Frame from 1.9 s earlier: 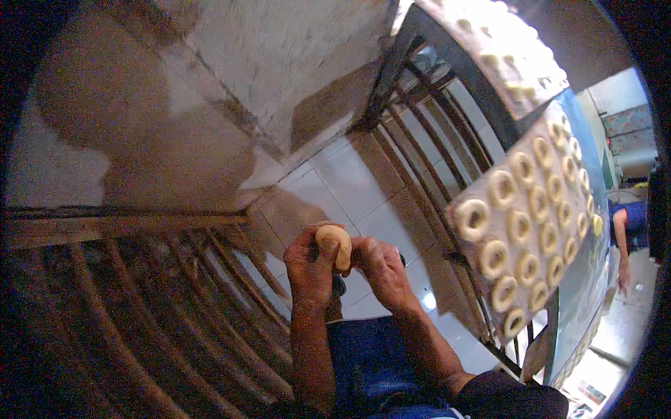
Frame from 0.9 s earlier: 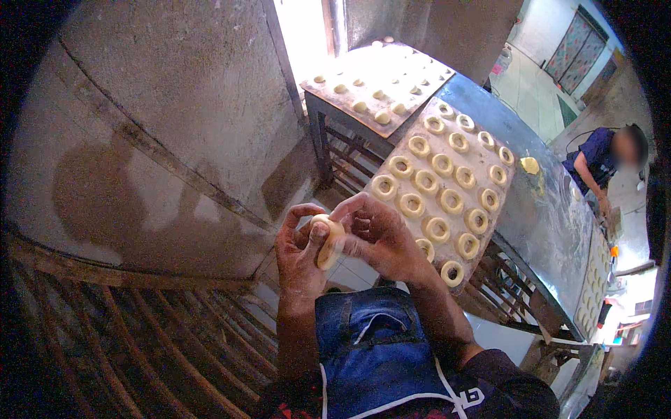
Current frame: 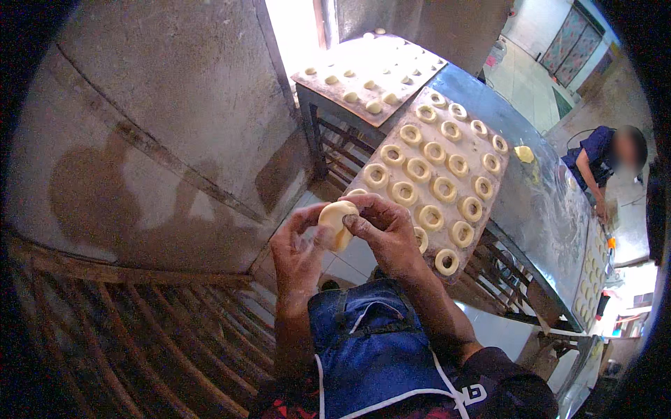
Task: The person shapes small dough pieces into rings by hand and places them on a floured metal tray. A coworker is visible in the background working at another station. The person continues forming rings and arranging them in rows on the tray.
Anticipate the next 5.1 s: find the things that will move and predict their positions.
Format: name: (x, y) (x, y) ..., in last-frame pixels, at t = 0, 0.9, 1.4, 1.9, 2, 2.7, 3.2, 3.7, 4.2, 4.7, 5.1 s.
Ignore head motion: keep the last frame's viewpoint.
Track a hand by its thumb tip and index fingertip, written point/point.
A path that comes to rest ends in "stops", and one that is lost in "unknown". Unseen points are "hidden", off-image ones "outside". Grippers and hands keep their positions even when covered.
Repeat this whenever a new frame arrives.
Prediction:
pale dough piece shaped into a ring: (338, 223) (353, 225) (351, 223) (353, 227) (352, 227) (361, 239) (360, 238) (355, 233) (365, 237) (373, 240) (419, 210)
left hand: (333, 222)/(326, 206) (345, 225)/(346, 220) (349, 228)/(344, 218) (344, 229)/(343, 222) (344, 229)/(342, 221) (350, 232)/(329, 220) (333, 222)/(344, 220) (341, 211)/(354, 222) (353, 214)/(359, 232) (349, 206)/(364, 225) (405, 208)/(400, 212)
right hand: (349, 220)/(342, 201) (358, 233)/(356, 211) (357, 242)/(358, 208) (360, 232)/(358, 219) (359, 235)/(358, 220) (362, 252)/(358, 216) (368, 228)/(362, 228) (359, 220)/(360, 235) (363, 229)/(362, 232) (384, 220)/(368, 239) (403, 213)/(403, 226)

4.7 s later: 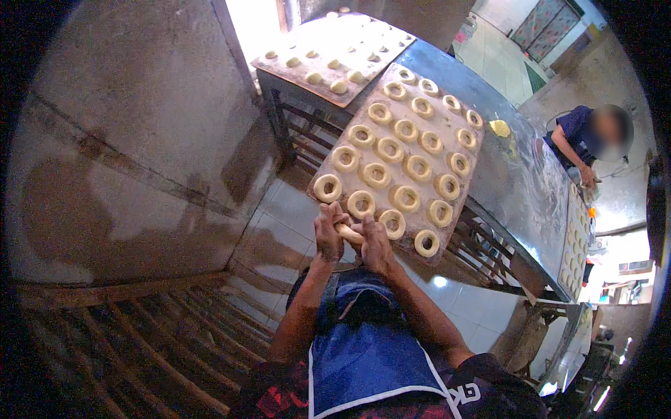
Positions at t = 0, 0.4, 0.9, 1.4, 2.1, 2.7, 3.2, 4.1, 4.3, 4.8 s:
pale dough piece shaped into a ring: (350, 234) (396, 198) (439, 162) (441, 125) (436, 126) (443, 124) (461, 138) (443, 167) (437, 166) (437, 168)
left hand: (321, 201)/(339, 219) (381, 197)/(376, 200) (432, 145)/(431, 158) (430, 113)/(426, 109) (430, 118)/(427, 114) (435, 129)/(441, 122) (455, 122)/(454, 128) (438, 147)/(434, 161) (421, 146)/(428, 160) (427, 156)/(426, 172)
right hand: (360, 213)/(345, 233) (379, 203)/(381, 215) (455, 142)/(447, 163) (461, 136)/(474, 122) (475, 196)/(476, 187) (471, 176)/(473, 166) (473, 141)/(462, 140) (455, 147)/(443, 169) (458, 145)/(445, 170) (448, 155)/(428, 174)

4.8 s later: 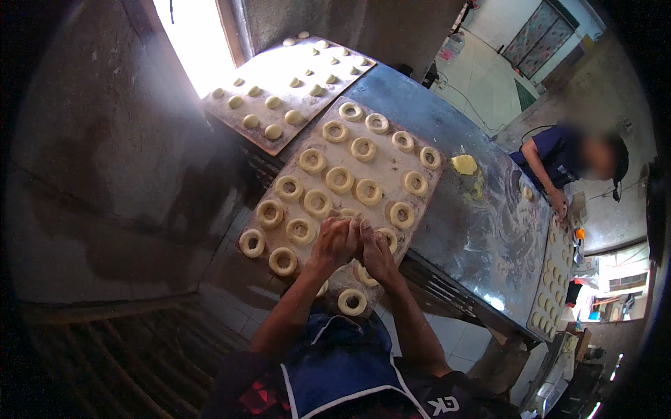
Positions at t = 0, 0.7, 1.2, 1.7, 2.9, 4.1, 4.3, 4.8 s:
pale dough piece shaped into a ring: (359, 228) (364, 227) (396, 162) (390, 166) (390, 166) (284, 277) (265, 386) hidden
floured tray of dough rings: (342, 199) (342, 199) (342, 199) (342, 199) (334, 204) (328, 299) (310, 332) outside
left hand: (348, 216)/(350, 230) (353, 207)/(358, 213) (379, 144)/(382, 158) (376, 164)/(374, 157) (226, 220)/(222, 208) outside outside unknown
right hand: (364, 220)/(345, 237) (380, 210)/(368, 235) (398, 169)/(406, 164) (406, 230)/(416, 215) (394, 272)/(381, 270) (442, 242)/(421, 246) (458, 247)/(426, 248) unknown

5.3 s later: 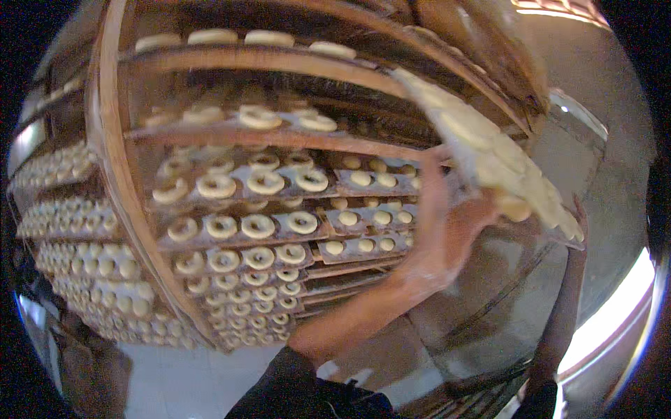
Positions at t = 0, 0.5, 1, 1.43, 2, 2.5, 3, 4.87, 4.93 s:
floured tray of dough rings: (493, 157) (463, 117) hidden hidden hidden hidden hidden hidden hidden
left hand: (494, 200)/(466, 151) (451, 104)/(450, 111) (407, 83)/(395, 90) (361, 293)/(343, 277) unknown
right hand: (579, 208)/(571, 199) (533, 166)/(526, 158) (491, 130)/(484, 123) (325, 280)/(310, 283) outside unknown

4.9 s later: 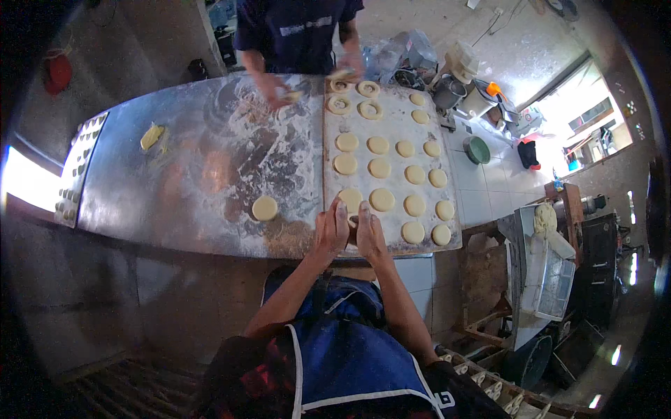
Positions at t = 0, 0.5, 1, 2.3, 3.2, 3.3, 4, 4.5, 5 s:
pale dough piece shaped into a ring: (352, 220) (351, 247) (350, 260) (348, 237) stops
pale dough disc: (350, 199) (350, 199) (350, 199) (349, 196) (270, 174) stops
pale dough piece shaped into a ring: (382, 199) (382, 199) (382, 199) (375, 203) (308, 178) (312, 180) (346, 198) (355, 209) (357, 214)
left hand: (344, 212)/(346, 208) (339, 229)/(344, 231) (338, 238)/(348, 242) (363, 203)/(362, 187) (306, 181)/(304, 179) (310, 184)/(310, 182) (330, 188)/(329, 177) (339, 193)/(348, 199) (347, 198)/(350, 204)
right hand: (361, 203)/(350, 223) (357, 235)/(355, 248) (354, 255)/(351, 260) (379, 207)/(385, 199) (316, 186)/(325, 174) (317, 188)/(327, 174) (368, 178)/(349, 194) (362, 192)/(354, 211) (361, 201)/(361, 222)

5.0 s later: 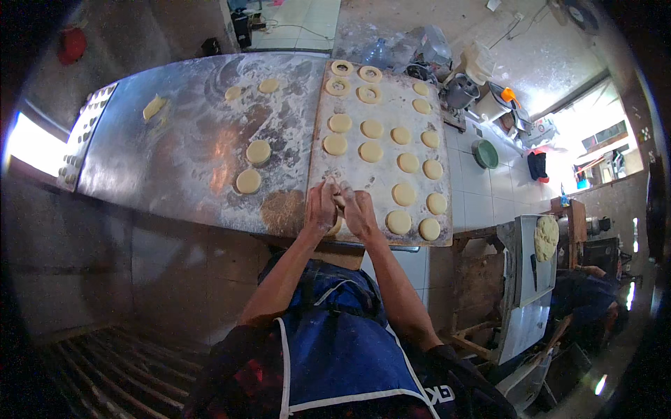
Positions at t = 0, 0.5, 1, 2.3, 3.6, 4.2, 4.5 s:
pale dough piece shaped into a ring: (339, 199) (338, 188) (338, 177) (330, 181) stops
pale dough piece shaped into a ring: (398, 222) (398, 222) (398, 222) (297, 147) (290, 161) (325, 193) (337, 214)
left hand: (330, 181)/(333, 188) (332, 180)/(337, 186) (323, 166)/(319, 162) (237, 161)/(236, 158) (278, 151)/(278, 146) (318, 173)/(324, 178) (332, 188)/(336, 194)
right hand: (343, 185)/(342, 208) (341, 185)/(342, 205) (335, 182)/(343, 175) (303, 145)/(308, 138) (312, 144)/(298, 158) (333, 178)/(320, 193) (348, 196)/(338, 213)

